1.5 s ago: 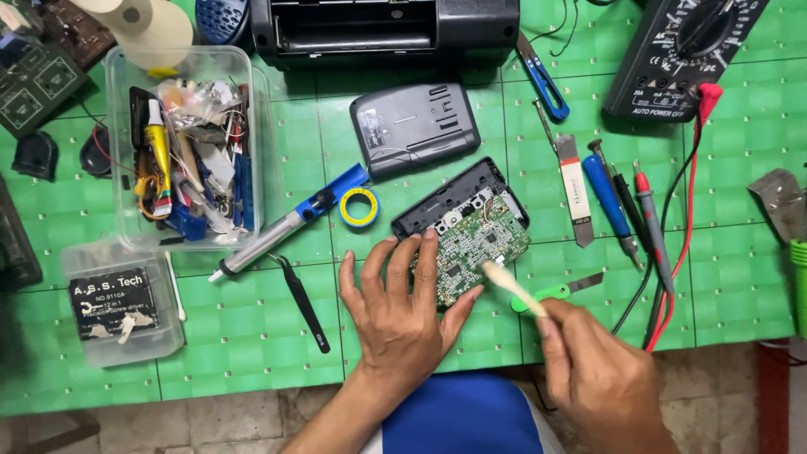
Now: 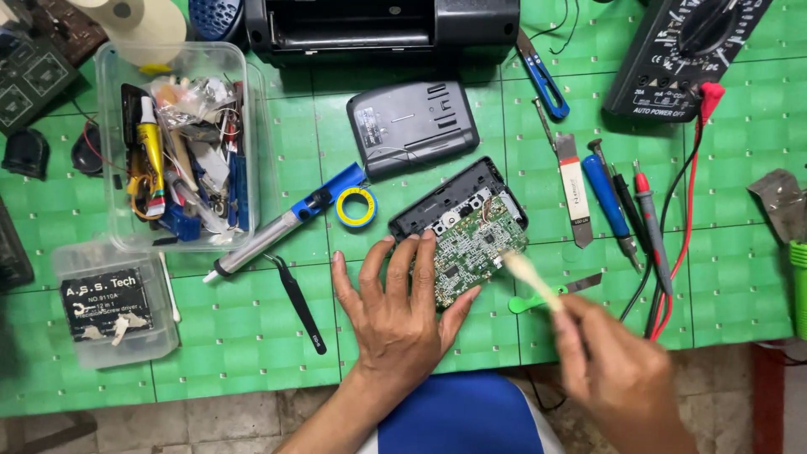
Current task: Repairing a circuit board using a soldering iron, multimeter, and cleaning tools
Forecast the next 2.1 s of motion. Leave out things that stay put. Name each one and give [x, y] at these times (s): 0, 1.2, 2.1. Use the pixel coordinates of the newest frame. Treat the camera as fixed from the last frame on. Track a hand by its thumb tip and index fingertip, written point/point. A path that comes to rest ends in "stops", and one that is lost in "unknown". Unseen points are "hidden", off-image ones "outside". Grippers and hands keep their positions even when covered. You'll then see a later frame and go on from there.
cream-colored toothbrush: [543, 289] [557, 282] [582, 282]
right hand: [573, 310]/[572, 296] [581, 306]/[581, 293] [593, 310]/[593, 299]

